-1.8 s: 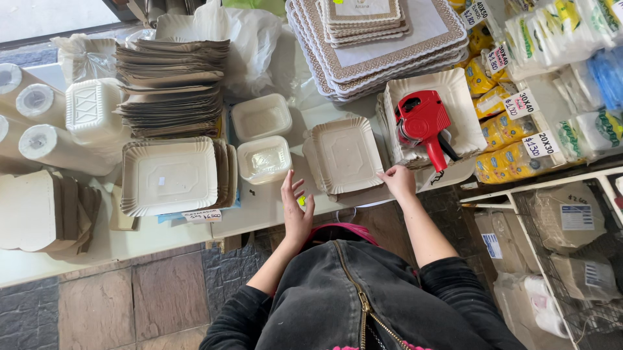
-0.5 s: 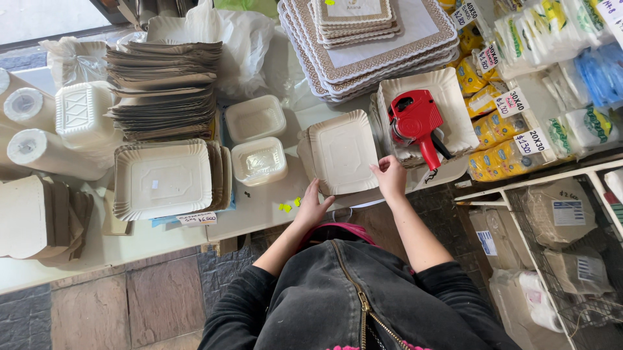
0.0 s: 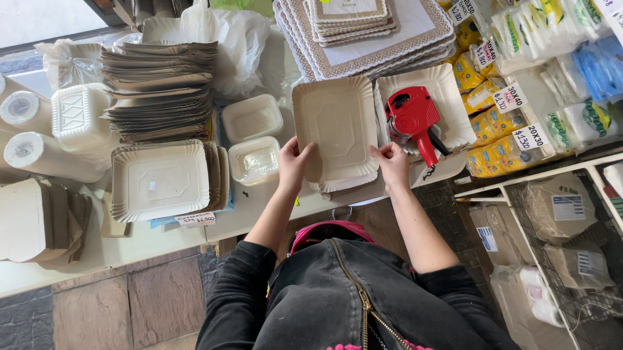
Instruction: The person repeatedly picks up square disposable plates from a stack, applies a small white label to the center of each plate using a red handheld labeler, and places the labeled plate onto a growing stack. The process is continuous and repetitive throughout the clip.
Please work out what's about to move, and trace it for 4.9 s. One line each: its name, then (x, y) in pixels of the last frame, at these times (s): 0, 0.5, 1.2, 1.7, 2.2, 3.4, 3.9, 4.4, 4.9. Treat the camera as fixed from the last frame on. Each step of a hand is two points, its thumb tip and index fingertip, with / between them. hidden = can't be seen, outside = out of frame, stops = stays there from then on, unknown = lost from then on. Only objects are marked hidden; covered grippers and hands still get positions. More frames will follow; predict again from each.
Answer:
red handheld labeler: (414, 114) (412, 113) (366, 134) (364, 133) (358, 150) (408, 117) (414, 118) stops
square paper plate: (336, 129) (320, 107) (335, 99) (341, 99) (340, 92) (144, 187) (159, 182) stops
left hand: (316, 146)/(308, 136) (299, 127)/(296, 122) (310, 118)/(312, 117) (315, 118)/(318, 114) (314, 113)/(316, 108) (159, 219)/(122, 227) (185, 198)/(148, 216) (282, 186)/(250, 170) (307, 179)/(290, 157)
right hand: (371, 145)/(379, 150) (411, 145)/(434, 129) (347, 165)/(359, 147) (345, 169)/(356, 151) (344, 183)/(355, 165) (418, 145)/(436, 128) (359, 172)/(378, 153) (367, 169)/(374, 167) (378, 159)/(386, 153)

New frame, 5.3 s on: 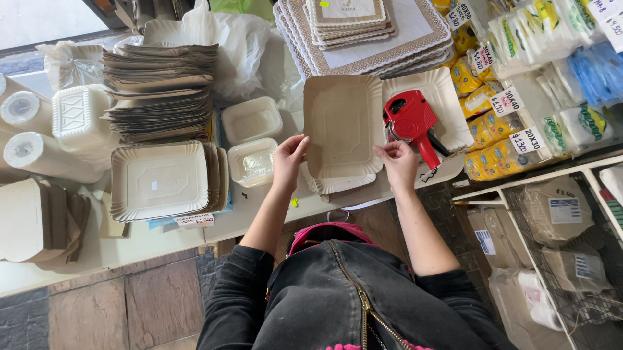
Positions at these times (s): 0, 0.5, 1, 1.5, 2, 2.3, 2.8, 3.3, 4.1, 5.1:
red handheld labeler: (411, 118) (411, 118) (411, 118) (410, 116) (411, 119) (415, 126) (363, 135) (371, 153) (426, 114) (399, 130)
square paper plate: (344, 126) (346, 129) (379, 111) (314, 105) (319, 99) (321, 103) (338, 107) (352, 106) (276, 151) (175, 175)
square paper plate: hidden (343, 129) (333, 155) stops
left hand: (308, 139)/(309, 135) (313, 145)/(310, 139) (310, 149)/(296, 139) (301, 120)/(297, 119) (303, 112)/(299, 112) (305, 116)/(302, 116) (316, 118)/(314, 121) (330, 118)/(327, 122) (258, 171)/(225, 146) (316, 163)/(297, 149)
right hand: (375, 146)/(384, 146) (375, 145)/(383, 148) (404, 136)/(407, 143) (417, 137)/(424, 124) (414, 150)/(433, 133) (383, 160)/(386, 149) (344, 165)/(356, 143) (349, 180)/(363, 162) (425, 147)/(448, 136) (398, 165)/(414, 154)

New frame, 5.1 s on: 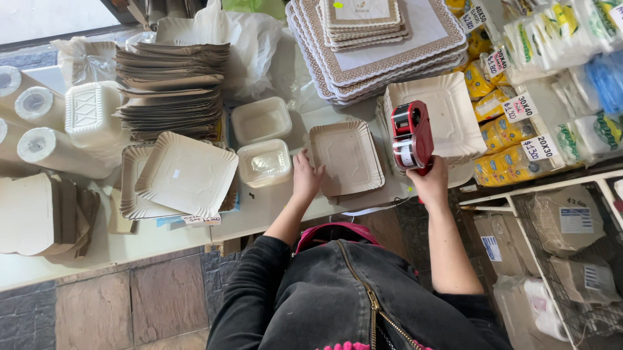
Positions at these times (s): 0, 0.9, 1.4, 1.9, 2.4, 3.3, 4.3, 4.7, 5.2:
red handheld labeler: (413, 137) (428, 126) (424, 128) (424, 128) (424, 128) (424, 128) (420, 134) (374, 143) (366, 132)
square paper plate: (344, 157) (335, 150) (357, 173) (360, 160) (351, 119) (350, 111) (339, 105) (346, 107) (358, 107)
left hand: (324, 166)/(306, 151) (308, 160)/(304, 160) (247, 198)/(231, 183) (211, 209)/(213, 209) (308, 128)/(293, 109) (335, 120)/(327, 119) (323, 114)/(316, 113) (330, 116)/(324, 115) (338, 117)/(332, 114)
right hand: (409, 171)/(425, 161) (428, 155)/(450, 141) (378, 180)/(379, 177) (381, 169)/(383, 165) (374, 127)/(380, 126) (408, 110)/(428, 97) (392, 176)/(399, 160) (353, 176)/(361, 172) (346, 167)/(356, 166)

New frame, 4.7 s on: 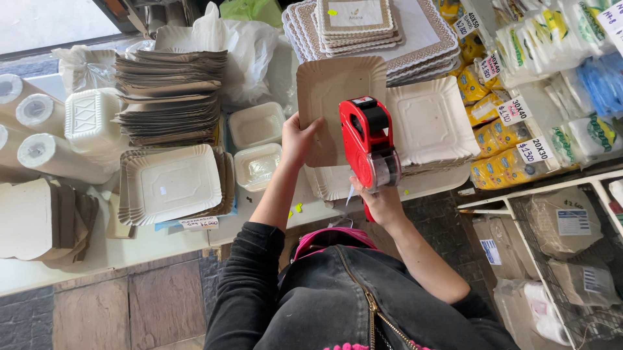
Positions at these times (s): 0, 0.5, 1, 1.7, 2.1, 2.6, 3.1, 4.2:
red handheld labeler: (368, 145) (360, 135) (364, 150) (454, 164) (459, 165) (431, 126) (423, 129) (423, 129)
square paper plate: (341, 111) (352, 111) (354, 108) (224, 140) (164, 191) stops
left hand: (325, 120)/(319, 119) (332, 120)/(327, 118) (334, 118)/(328, 116) (229, 164)/(177, 164) (172, 214)/(131, 238) (259, 183)/(221, 177) (337, 204)/(336, 187) (335, 208)/(330, 204)
right hand: (347, 177)/(356, 174) (341, 169)/(351, 168) (342, 182)/(354, 173) (425, 188)/(430, 186) (432, 186)/(433, 188) (424, 156)/(450, 150) (419, 159)/(441, 145) (371, 188)/(378, 179)

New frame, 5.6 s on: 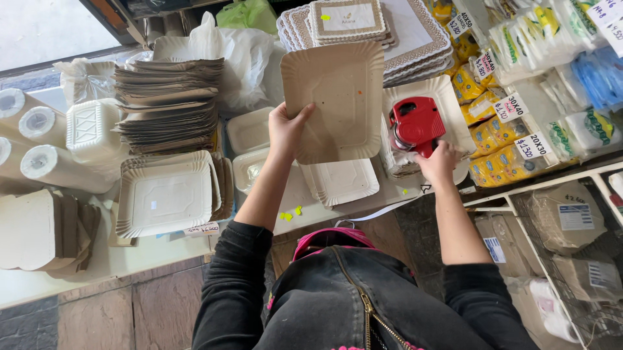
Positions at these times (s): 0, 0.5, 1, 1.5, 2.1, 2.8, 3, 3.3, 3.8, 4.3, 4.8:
red handheld labeler: (417, 123) (372, 132) (368, 123) (370, 145) (448, 90) (411, 125) stops
square paper plate: (334, 102) (338, 101) (347, 104) (344, 97) (312, 115) (313, 146) (312, 143) (294, 167) (163, 197) (180, 188) (180, 188)
left hand: (317, 104)/(309, 108) (323, 104)/(316, 106) (329, 107)/(322, 110) (328, 102)/(320, 108) (298, 123)/(293, 125) (299, 150)/(293, 151) (297, 151)/(293, 150) (272, 191)/(265, 183) (169, 224)/(128, 242) (168, 208)/(141, 236) (331, 215)/(331, 191)
right hand: (414, 158)/(437, 142) (348, 168)/(362, 148) (340, 154)/(362, 136) (348, 176)/(370, 155) (436, 135)/(459, 122) (406, 144)/(424, 133) (359, 164)/(363, 154) (345, 176)/(348, 169) (356, 189)/(354, 183) (363, 194)/(366, 186) (366, 190)/(377, 176)

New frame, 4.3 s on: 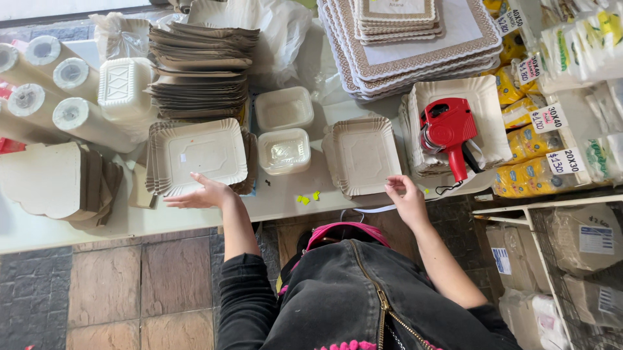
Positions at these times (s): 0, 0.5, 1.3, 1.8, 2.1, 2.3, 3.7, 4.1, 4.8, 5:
red handheld labeler: (449, 125) (449, 125) (449, 125) (447, 122) (465, 104) (436, 117) (425, 133) (480, 105) (459, 128) (459, 128)
square paper plate: (367, 156) (367, 156) (369, 114) (370, 84) (362, 83) (366, 86) (373, 84) (356, 98) (358, 155) (337, 175)
left hand: (190, 175)/(161, 198) (348, 202)/(351, 178) (344, 123)/(342, 118) (345, 92)/(342, 92) (337, 91)/(337, 91) (341, 93)/(341, 94) (346, 92)/(347, 95) (330, 106)/(332, 107) (325, 155)/(323, 148) (308, 187)/(302, 185)
right hand: (385, 186)/(389, 178) (387, 183)/(400, 170) (414, 139)/(426, 138) (443, 158)/(470, 143) (441, 150)/(444, 140) (404, 159)/(411, 148) (401, 176)/(403, 176) (465, 137)/(488, 135) (384, 174)/(391, 164) (375, 182)/(379, 172)

